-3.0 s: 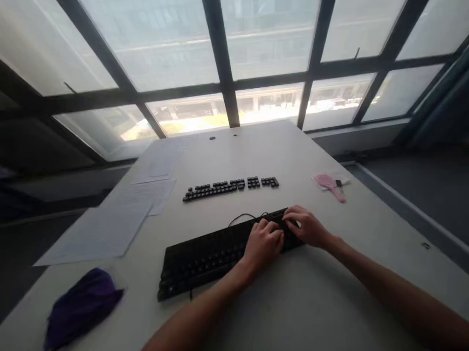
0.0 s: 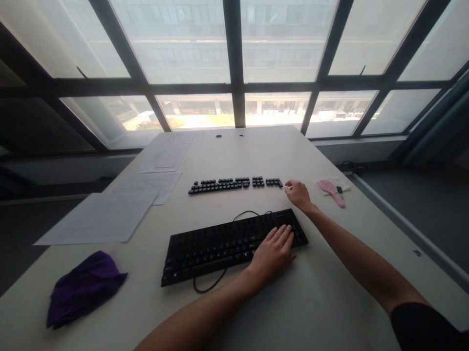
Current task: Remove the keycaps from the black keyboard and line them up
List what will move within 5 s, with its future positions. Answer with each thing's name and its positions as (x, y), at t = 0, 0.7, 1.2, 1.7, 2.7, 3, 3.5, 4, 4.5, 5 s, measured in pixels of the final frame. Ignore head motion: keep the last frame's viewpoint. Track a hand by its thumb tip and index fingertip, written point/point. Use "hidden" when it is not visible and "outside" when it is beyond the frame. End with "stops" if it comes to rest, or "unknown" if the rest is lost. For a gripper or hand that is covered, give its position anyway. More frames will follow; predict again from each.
black keycap: (285, 186) (295, 212) (298, 224) (297, 225) hidden hidden hidden hidden hidden hidden
black keycap: (191, 192) (191, 192) (191, 192) (191, 192) (191, 192) (191, 192) (189, 196) (188, 201) (165, 252) (168, 259)
black keycap: hidden hidden hidden hidden hidden (193, 195) (193, 195) (191, 200) (174, 249) (171, 257)
left hand: (296, 256)/(296, 234) (296, 255)/(295, 234) (296, 256)/(295, 234) (296, 254)/(296, 232) (266, 233)/(268, 213) (183, 199)/(185, 192) (189, 197)/(192, 193) (188, 201)/(191, 199) (166, 254)/(169, 251) (168, 261)/(173, 260)
right hand: (287, 188)/(286, 187) (298, 215)/(296, 211) (299, 225)/(297, 222) (298, 225)/(296, 230) (292, 228)/(286, 223) (245, 212)/(238, 208) (198, 195)/(198, 196) (193, 199)/(194, 203) (184, 247)/(179, 249) (180, 257)/(176, 263)

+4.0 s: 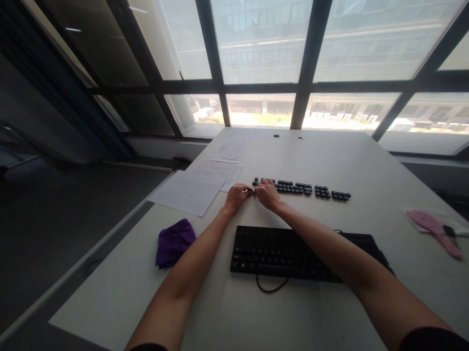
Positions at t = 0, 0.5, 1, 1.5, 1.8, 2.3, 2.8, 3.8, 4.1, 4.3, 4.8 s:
black keycap: (251, 192) (239, 236) (240, 242) (241, 244) (241, 242) (241, 243) hidden hidden hidden hidden hidden
black keycap: (255, 192) (248, 236) (245, 242) (245, 244) (246, 244) (248, 244) hidden hidden hidden hidden hidden
black keycap: hidden (262, 189) (262, 189) (262, 189) (262, 189) (262, 189) (262, 189) (260, 192) (256, 220) (254, 239) (255, 242)
black keycap: hidden (265, 189) (265, 189) (265, 189) (265, 189) (265, 189) (265, 189) (265, 193) (262, 222) (259, 240) (259, 242)
left hand: (251, 192)/(253, 191) (240, 237)/(240, 235) (239, 244)/(243, 245) (240, 245)/(241, 249) (239, 246)/(241, 250) (239, 245)/(241, 250) (243, 218)/(247, 214) (261, 194)/(262, 194) (257, 221)/(257, 220) (254, 241)/(255, 241) (254, 245)/(256, 247)
right hand: (255, 192)/(255, 196) (253, 236)/(249, 237) (248, 244)/(246, 249) (246, 247)/(248, 255) (247, 247)/(248, 255) (247, 248)/(249, 255) (261, 220)/(256, 218) (266, 193)/(264, 196) (263, 222)/(261, 222) (262, 244)/(259, 245) (261, 245)/(258, 250)

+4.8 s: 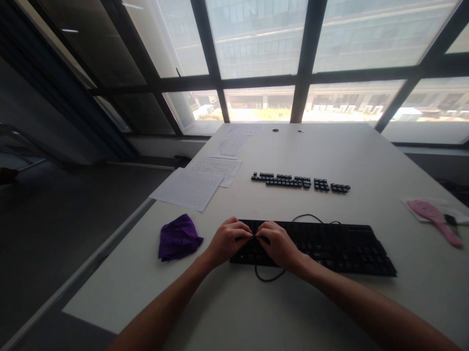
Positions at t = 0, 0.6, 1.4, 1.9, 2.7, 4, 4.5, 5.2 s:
black keycap: (267, 183) (267, 183) (267, 183) (267, 183) (266, 185) (267, 236) stops
black keycap: (271, 183) (271, 183) (271, 183) (271, 183) (271, 184) (271, 236) stops
left hand: (251, 238)/(254, 239) (250, 243)/(255, 241) (249, 242)/(254, 242) (262, 186)/(264, 184) (265, 189)/(266, 188) (263, 241)/(267, 241) stops
right hand: (258, 238)/(256, 242) (257, 240)/(258, 247) (258, 241)/(258, 248) (276, 185)/(273, 184) (271, 184)/(270, 187) (270, 240)/(270, 247) stops

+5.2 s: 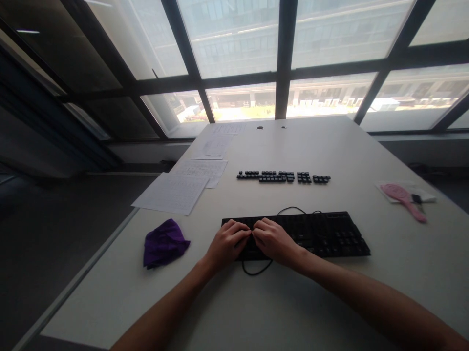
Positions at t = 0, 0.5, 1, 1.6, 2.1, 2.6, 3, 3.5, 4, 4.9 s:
black keycap: (260, 180) (260, 180) (260, 180) (260, 180) (260, 179) (260, 187) (262, 229) stops
black keycap: (264, 180) (264, 180) (264, 180) (264, 180) (264, 179) (264, 187) (267, 228) (265, 230) stops
left hand: (247, 237)/(252, 235) (247, 238)/(252, 235) (248, 239)/(253, 236) (249, 210)/(253, 206) (259, 182)/(262, 180) (260, 189)/(260, 188) (262, 232)/(263, 231) (260, 233)/(263, 234) (262, 235)/(264, 236) (260, 236)/(262, 239)
right hand: (254, 235)/(256, 241) (256, 234)/(256, 243) (256, 237)/(256, 243) (264, 211)/(259, 208) (265, 181)/(265, 183) (266, 187)/(264, 190) (268, 230)/(266, 232) (267, 234)/(264, 236) (267, 235)/(266, 240) (269, 237)/(267, 242)

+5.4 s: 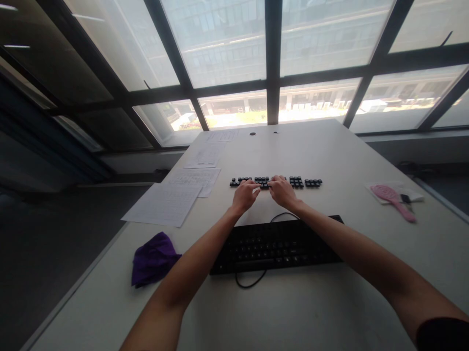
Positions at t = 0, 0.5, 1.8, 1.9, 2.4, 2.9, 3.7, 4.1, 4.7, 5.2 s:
black keycap: (262, 187) (261, 186) (267, 237) (268, 237) (267, 240) hidden hidden hidden hidden hidden
black keycap: (265, 187) (265, 186) (271, 237) (271, 237) (272, 240) hidden hidden hidden hidden hidden
black keycap: hidden hidden (270, 186) (270, 186) (270, 186) (270, 186) (270, 188) (276, 229) (280, 236) (280, 237)
black keycap: hidden hidden (274, 186) (274, 186) (274, 186) (274, 186) (274, 187) (284, 226) (285, 235) (284, 236)
left hand: (259, 190)/(262, 185) (262, 189)/(264, 189) (266, 242)/(268, 244) (265, 242)/(269, 244) (265, 246)/(269, 242) (260, 207)/(263, 202) (270, 191)/(271, 191) (277, 232)/(278, 231) (279, 240)/(281, 240) (278, 243)/(281, 242)
right hand: (270, 187)/(268, 188) (265, 188)/(265, 191) (272, 240)/(271, 247) (273, 241)/(271, 247) (274, 243)/(273, 249) (280, 202)/(276, 200) (275, 190)/(273, 195) (285, 228)/(283, 231) (286, 238)/(283, 243) (287, 242)/(286, 246)

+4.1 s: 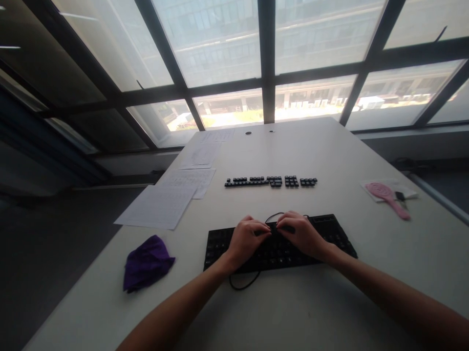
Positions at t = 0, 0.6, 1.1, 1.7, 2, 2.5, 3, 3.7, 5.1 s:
black keycap: (270, 230) (273, 237) (274, 239) (274, 241) (274, 241) hidden hidden hidden hidden
black keycap: (277, 227) (278, 237) (278, 238) (279, 240) (279, 240) hidden hidden hidden hidden
black keycap: (273, 185) (273, 185) (273, 185) (273, 185) (273, 185) (273, 185) (273, 184) (272, 187) (288, 234)
black keycap: (278, 184) (278, 184) (278, 184) (278, 184) (278, 184) (278, 184) (278, 183) (276, 187) (294, 234)
left hand: (271, 233)/(272, 232) (274, 241)/(275, 241) (272, 244)/(276, 243) (273, 244)/(276, 243) (272, 245)/(275, 246) (265, 210)/(268, 207) (274, 186)/(275, 187) (272, 190)/(273, 188) (287, 240)/(291, 240)
right hand: (279, 229)/(277, 231) (281, 239)/(278, 244) (281, 243)/(280, 247) (281, 242)/(282, 248) (281, 242)/(281, 248) (289, 205)/(285, 204) (280, 185)/(279, 188) (276, 188)/(276, 190) (297, 237)/(292, 242)

